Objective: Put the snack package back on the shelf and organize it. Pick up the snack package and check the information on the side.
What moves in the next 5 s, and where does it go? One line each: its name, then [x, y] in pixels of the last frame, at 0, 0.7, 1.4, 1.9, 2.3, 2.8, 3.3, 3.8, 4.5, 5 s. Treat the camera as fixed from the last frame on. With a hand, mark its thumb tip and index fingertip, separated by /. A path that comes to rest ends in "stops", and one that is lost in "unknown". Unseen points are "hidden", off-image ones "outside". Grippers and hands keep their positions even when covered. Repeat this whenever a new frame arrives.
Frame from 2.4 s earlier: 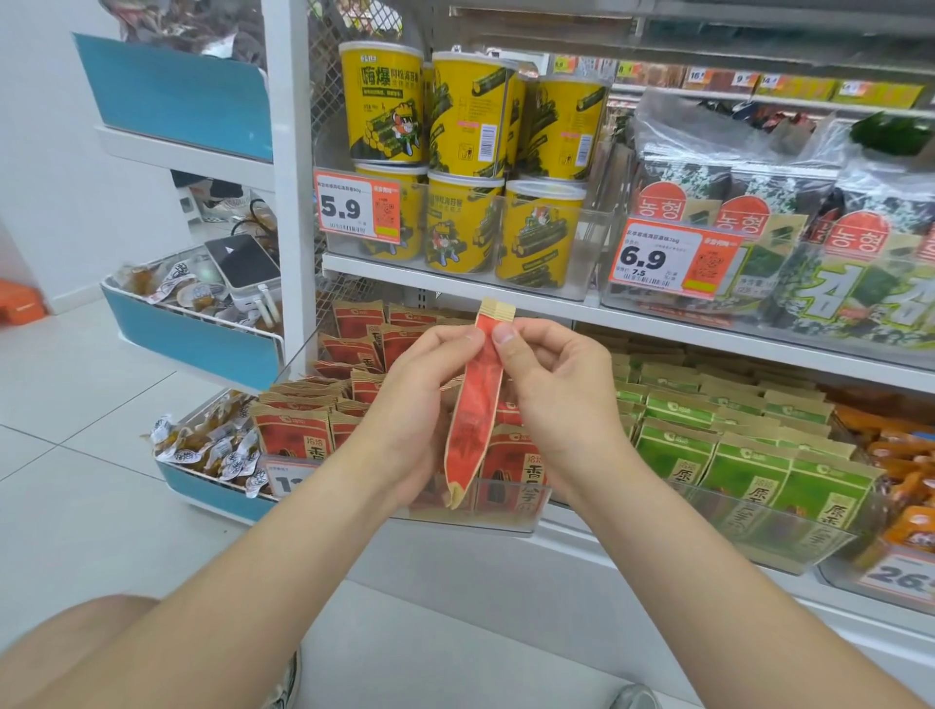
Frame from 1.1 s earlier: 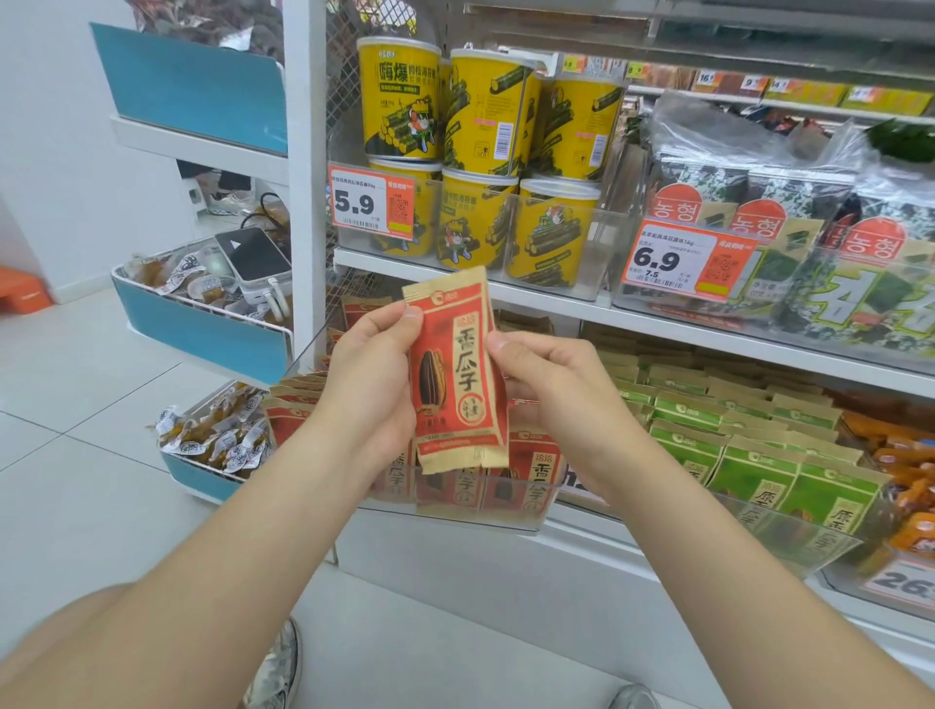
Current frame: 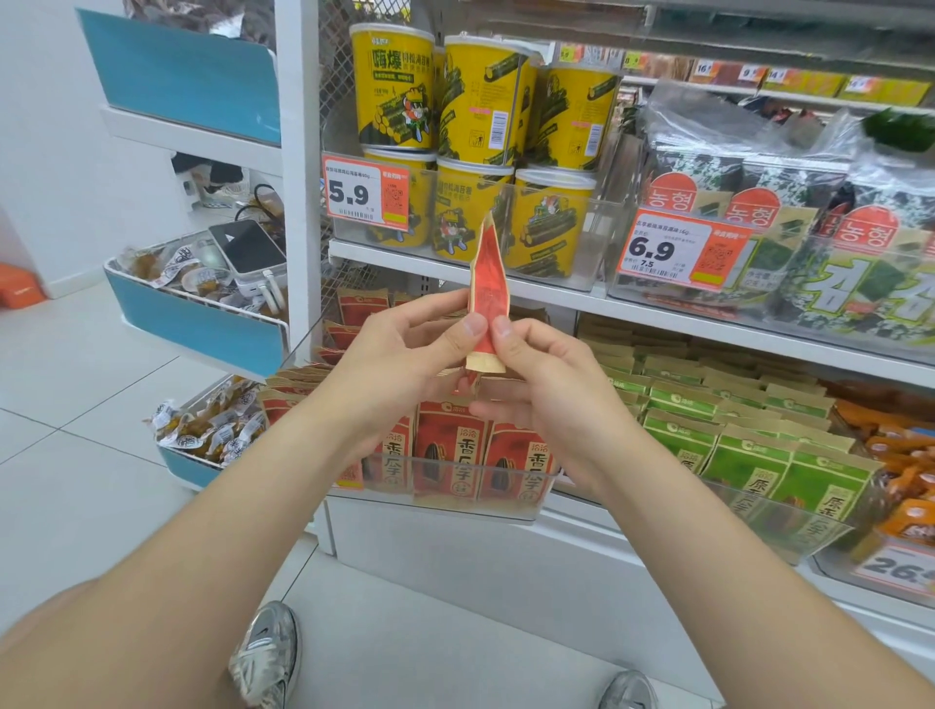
red sunflower seed packet: [488, 297] [503, 332] [500, 344] [528, 341] [491, 311] [486, 320] [496, 322] [514, 328] [499, 350] [502, 391]
left hand: [478, 323]/[488, 299] [500, 381]/[503, 322] [488, 342]/[514, 309] [488, 356]/[523, 343] [460, 328]/[488, 323] [457, 326]/[442, 308] [503, 364]/[493, 327] [500, 368]/[516, 349] [509, 336]/[485, 337] [488, 347]/[468, 398]
right hand: [496, 325]/[475, 353] [508, 367]/[488, 354] [513, 311]/[517, 304] [564, 305]/[598, 269] [519, 325]/[507, 339] [502, 346]/[501, 351] [507, 349]/[509, 358] [515, 325]/[524, 358] [503, 364]/[488, 353] [508, 338]/[490, 353]

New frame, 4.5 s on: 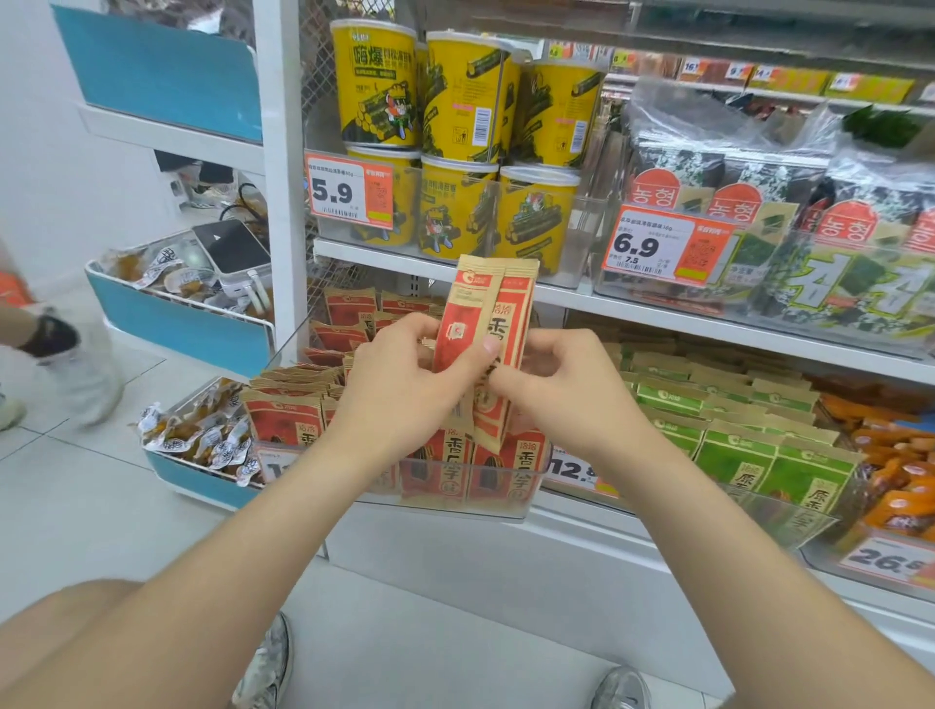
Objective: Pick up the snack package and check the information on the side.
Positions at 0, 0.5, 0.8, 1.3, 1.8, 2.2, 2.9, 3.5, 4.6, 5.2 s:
red sunflower seed packet: [484, 348] [486, 389] [490, 387] [486, 357] [471, 354] [446, 318] [493, 330] [498, 346] [422, 272] [430, 288]
left hand: [493, 333]/[470, 335] [472, 345]/[453, 397] [467, 343]/[456, 403] [495, 329]/[485, 325] [456, 302]/[473, 326] [439, 292]/[429, 292] [463, 358]/[522, 320] [447, 312]/[483, 351] [395, 366]/[382, 353] [387, 363]/[396, 352]
right hand: [487, 362]/[473, 351] [491, 335]/[474, 351] [495, 326]/[481, 356] [506, 315]/[482, 317] [478, 331]/[474, 310] [467, 340]/[461, 345] [456, 355]/[539, 263] [533, 262]/[555, 319] [429, 280]/[456, 251] [439, 299]/[463, 272]

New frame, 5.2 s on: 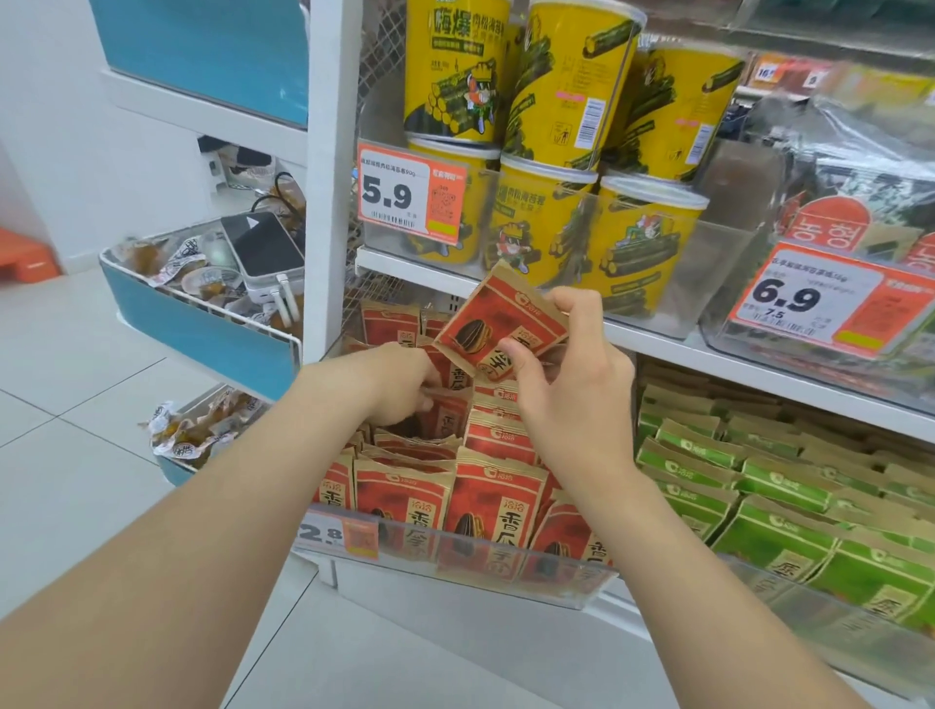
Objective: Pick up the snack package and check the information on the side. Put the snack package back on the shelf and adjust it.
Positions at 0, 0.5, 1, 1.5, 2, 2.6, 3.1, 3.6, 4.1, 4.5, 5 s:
red sunflower seed packet: [500, 325] [440, 354] [431, 364] hidden hidden hidden hidden hidden hidden hidden hidden
red sunflower seed packet: hidden hidden [434, 326] [428, 340] [468, 330] [542, 410] [544, 438] [515, 428] [508, 354] [549, 361] [535, 360]
left hand: [430, 400]/[439, 384] [430, 399]/[419, 409] [415, 401]/[424, 381] [400, 399]/[425, 379] [381, 367]/[403, 371] [504, 310]/[506, 316] [559, 307]/[563, 333] [499, 321]/[539, 343] [481, 310]/[504, 315] [543, 383]/[570, 326] [519, 378]/[545, 298]
right hand: [509, 339]/[546, 309] [476, 353]/[458, 340] [464, 352]/[451, 349] [459, 367]/[435, 362] [524, 294]/[517, 281] [600, 299]/[570, 315] [570, 330]/[552, 333] [525, 359]/[526, 340] [520, 360]/[530, 369] [573, 352]/[539, 394] [552, 362]/[511, 405]

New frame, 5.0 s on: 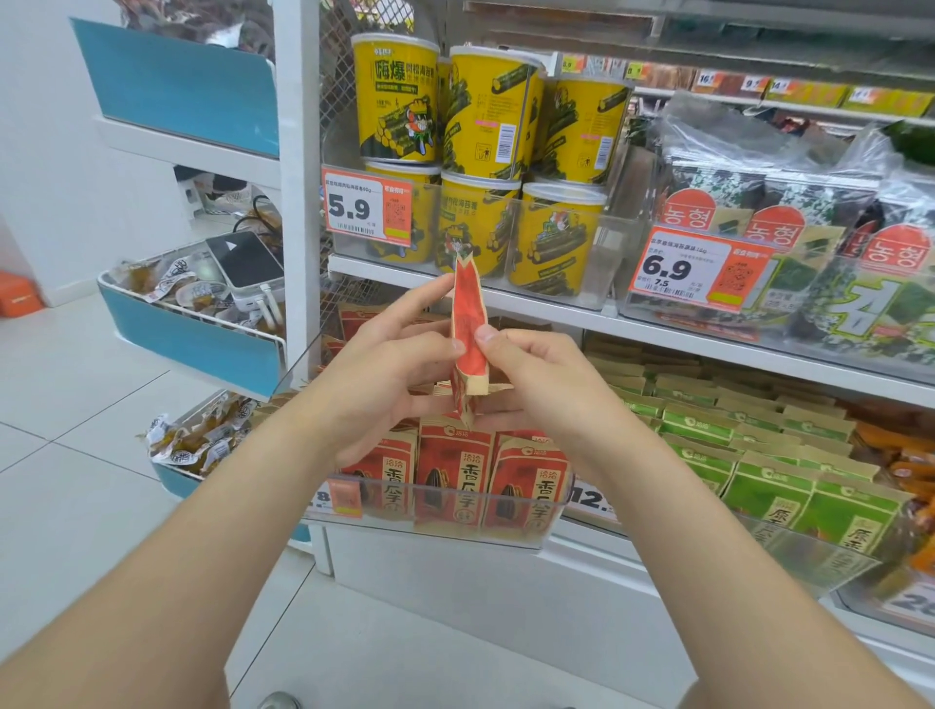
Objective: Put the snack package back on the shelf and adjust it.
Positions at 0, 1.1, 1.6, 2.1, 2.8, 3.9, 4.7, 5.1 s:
red sunflower seed packet: [469, 329] [470, 345] [471, 333] [476, 335] [463, 362] [479, 394] [478, 394] [419, 336]
left hand: [457, 344]/[473, 281] [431, 324]/[468, 367] [437, 318]/[461, 346] [496, 381]/[492, 345] [468, 331]/[456, 316] [456, 327]/[470, 324] [472, 322]/[481, 352] [380, 293]/[398, 298]
right hand: [482, 329]/[454, 367] [480, 350]/[485, 351] [484, 356]/[480, 353] [494, 353]/[484, 359] [478, 379]/[467, 337] [495, 323]/[491, 365] [494, 315]/[486, 326] [438, 370]/[439, 347]

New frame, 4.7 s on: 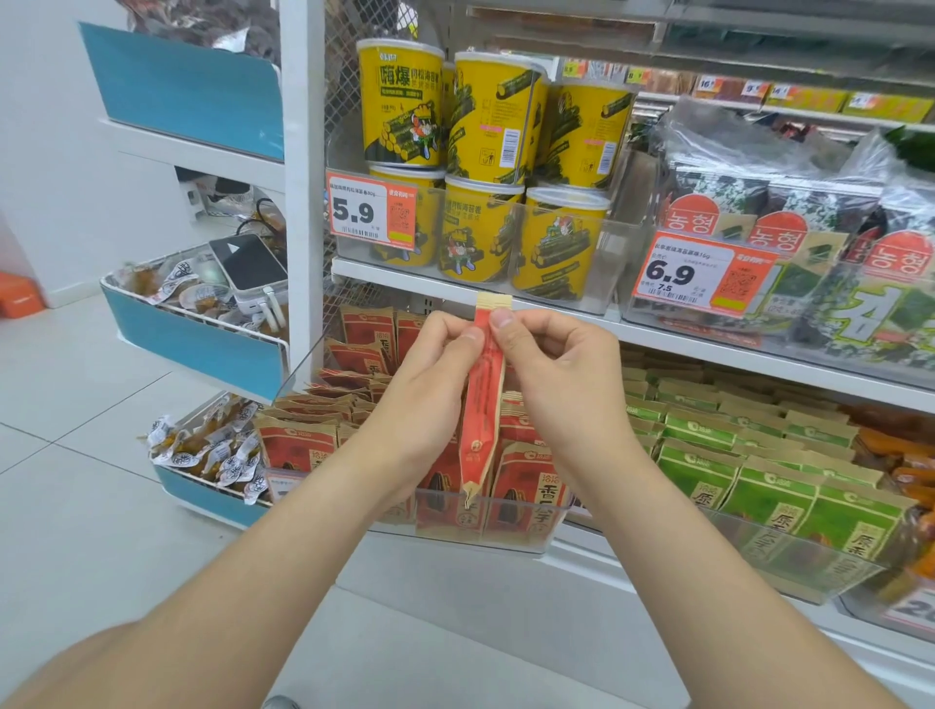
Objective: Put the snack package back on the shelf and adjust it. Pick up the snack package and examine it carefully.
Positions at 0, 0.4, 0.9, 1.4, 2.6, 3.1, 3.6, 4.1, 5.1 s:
red sunflower seed packet: [482, 398] [424, 339] [479, 294] [481, 300] [495, 378] [467, 310] [420, 326] [406, 356] hidden
left hand: [476, 326]/[486, 356] [385, 297]/[402, 302] [474, 329]/[482, 297] [474, 352]/[488, 298] [466, 333]/[469, 391] [391, 279]/[399, 329] [395, 380]/[392, 360] [409, 394]/[388, 397] [393, 353]/[384, 338]
right hand: [499, 319]/[490, 330] [442, 374]/[443, 351] [494, 331]/[482, 353] [492, 330]/[482, 360] [520, 299]/[527, 351] [478, 318]/[509, 301] [433, 324]/[433, 309] [425, 341]/[410, 334] [423, 356]/[410, 353]

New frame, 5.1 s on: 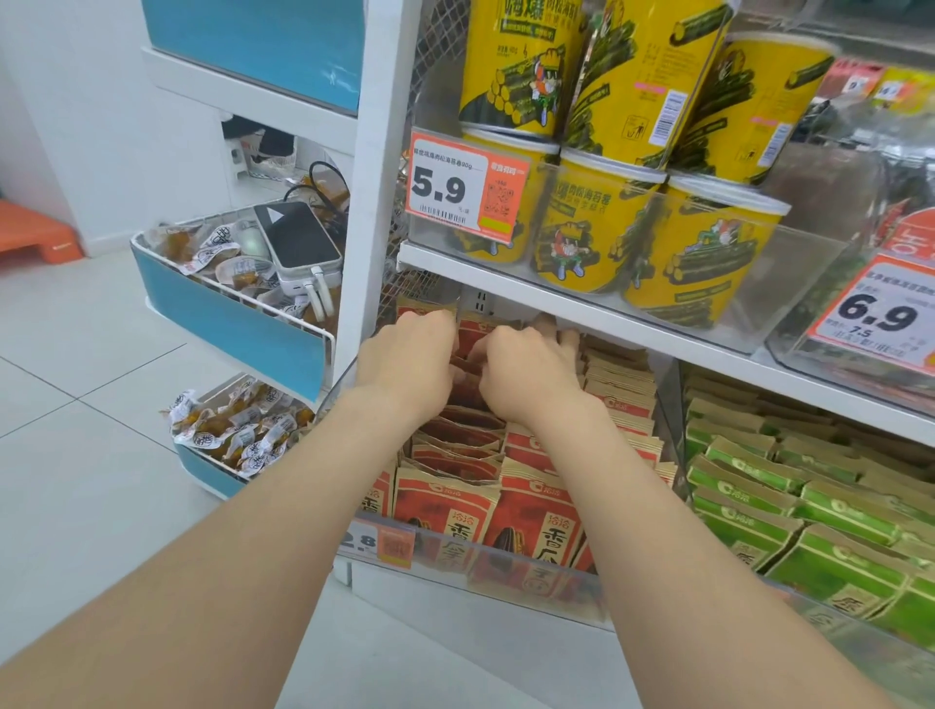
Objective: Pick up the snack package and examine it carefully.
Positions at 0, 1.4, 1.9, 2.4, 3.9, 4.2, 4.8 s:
red sunflower seed packet: [472, 338] [464, 359] [564, 367] [594, 416] [573, 428] [552, 389] [613, 380]
left hand: [457, 362]/[448, 343] [443, 380]/[449, 381] [522, 321]/[536, 294] [588, 328]/[578, 297] [582, 332]/[647, 357] [540, 307]/[561, 312] [620, 443]/[645, 300]
right hand: [493, 370]/[476, 362] [522, 376]/[490, 365] [638, 317]/[630, 305] [660, 335]/[639, 335] [594, 356]/[605, 387] [577, 395]/[570, 324] [637, 355]/[625, 307]

